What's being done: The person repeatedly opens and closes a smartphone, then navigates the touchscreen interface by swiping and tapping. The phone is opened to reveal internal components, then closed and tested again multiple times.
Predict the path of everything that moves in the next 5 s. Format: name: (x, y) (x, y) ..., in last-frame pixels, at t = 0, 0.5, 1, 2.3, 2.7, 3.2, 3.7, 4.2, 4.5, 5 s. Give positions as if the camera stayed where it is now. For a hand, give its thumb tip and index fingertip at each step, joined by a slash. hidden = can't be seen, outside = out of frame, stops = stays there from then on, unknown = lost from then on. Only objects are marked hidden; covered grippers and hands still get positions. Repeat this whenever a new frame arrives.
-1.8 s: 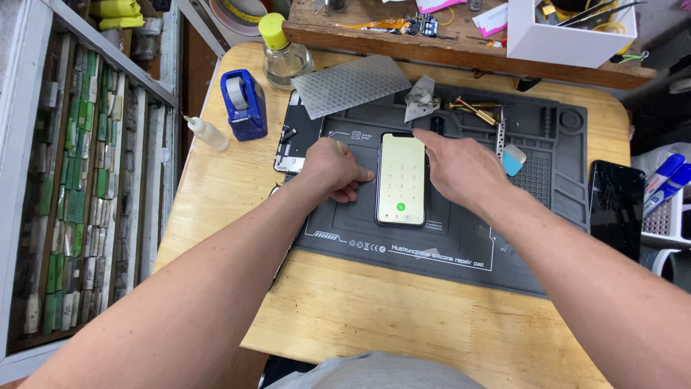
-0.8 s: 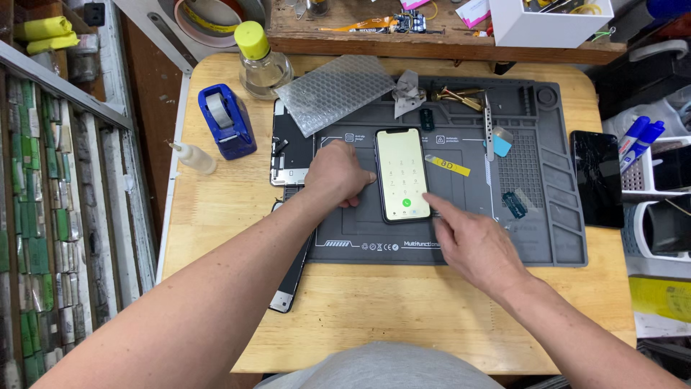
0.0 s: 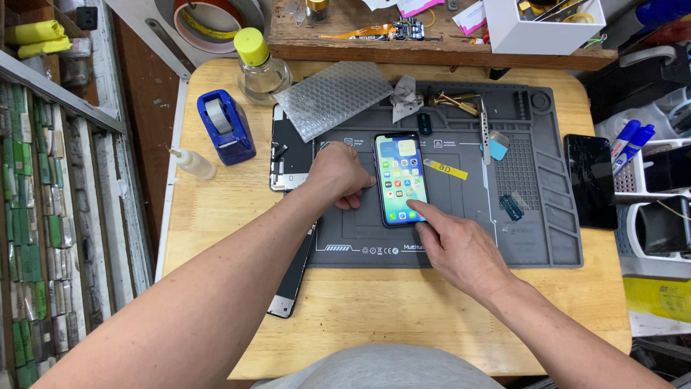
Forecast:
right hand: (419, 228)/(410, 204) (417, 228)/(407, 208) (428, 230)/(417, 215) (410, 222)/(435, 183) (377, 231)/(420, 149) (383, 224)/(417, 151) (439, 202)/(424, 165) (458, 192)/(433, 174) (464, 191)/(436, 173) (466, 190)/(440, 177)

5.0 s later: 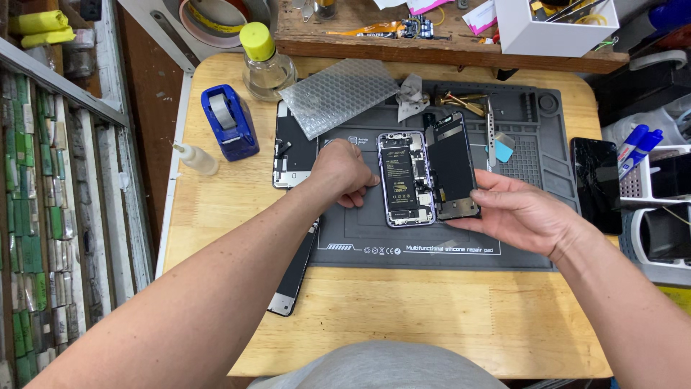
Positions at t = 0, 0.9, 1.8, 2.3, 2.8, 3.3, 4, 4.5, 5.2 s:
smartphone with loose screen: (418, 177) (409, 172) (408, 175) (413, 174) (420, 173) (427, 176) (418, 178) (408, 177) (404, 179)
left hand: (379, 180)/(363, 183) (404, 180)/(417, 196) (389, 186)/(395, 184) (395, 162)/(412, 182) (421, 187)/(425, 186) (441, 228)/(454, 183) (412, 201)/(418, 190) (390, 177)/(391, 170) (379, 218)/(359, 138)
right hand: (471, 192)/(446, 177) (424, 212)/(432, 173) (420, 221)/(415, 190) (416, 224)/(422, 196) (464, 203)/(452, 194) (480, 204)/(470, 196) (450, 209)/(445, 195) (427, 209)/(439, 181) (437, 188)/(432, 173)

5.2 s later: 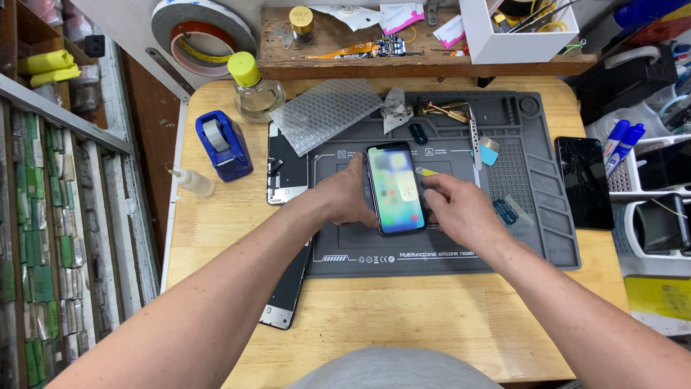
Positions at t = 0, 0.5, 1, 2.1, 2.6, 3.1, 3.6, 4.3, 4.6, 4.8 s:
left hand: (373, 228)/(349, 151) (390, 249)/(360, 163) (389, 249)/(361, 165) stops
right hand: (427, 194)/(422, 180) (409, 173)/(403, 151) (421, 227)/(415, 208) (413, 243)/(398, 215) (412, 238)/(404, 201) (403, 257)/(392, 225) (403, 260)/(390, 224) (416, 252)/(394, 219) (419, 240)/(395, 211) (409, 236)/(391, 217)

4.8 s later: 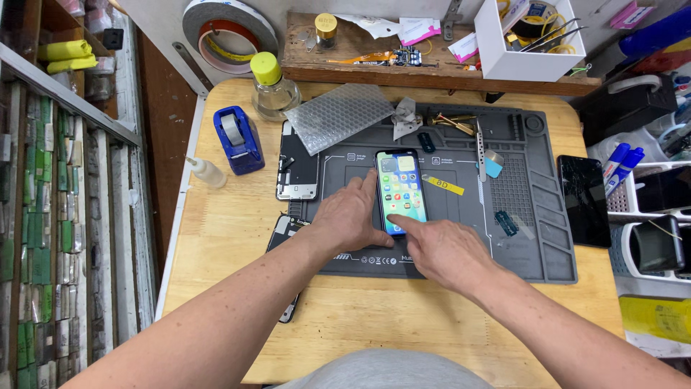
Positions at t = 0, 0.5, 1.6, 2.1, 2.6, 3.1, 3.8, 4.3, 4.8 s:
right hand: (411, 240)/(394, 220) (417, 206)/(395, 191) (405, 170)/(385, 158) (428, 179)/(418, 162) (422, 195)/(417, 166) (404, 184)/(406, 157) (414, 190)/(414, 163) (421, 195)/(423, 170) (417, 196)/(431, 208)

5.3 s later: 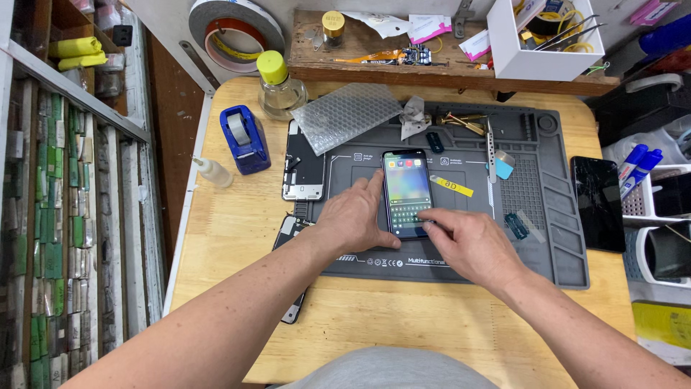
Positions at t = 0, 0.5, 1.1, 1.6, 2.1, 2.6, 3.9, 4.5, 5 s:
right hand: (429, 230)/(424, 220) (422, 248)/(409, 221) (421, 253)/(411, 227) (406, 239)/(397, 206) (414, 239)/(411, 203) (422, 229)/(425, 195) (416, 183)/(414, 159) (407, 180)/(394, 156) (411, 189)/(419, 156)

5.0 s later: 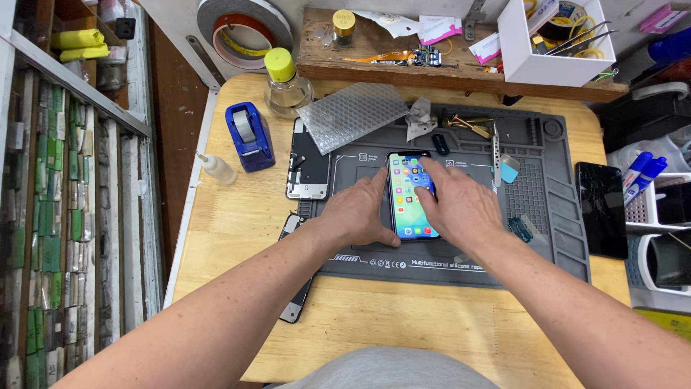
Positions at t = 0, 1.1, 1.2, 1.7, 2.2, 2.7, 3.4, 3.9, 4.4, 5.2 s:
left hand: (393, 246)/(380, 168) (385, 154)/(396, 161) stops
right hand: (416, 190)/(425, 158) (386, 225)/(395, 170) (388, 222)/(400, 167) (387, 219)/(398, 167) (391, 209)/(411, 157) (395, 212)/(412, 161) (403, 205)/(417, 160) (403, 194)/(417, 160) (409, 194)/(429, 155) (444, 246)/(439, 228)

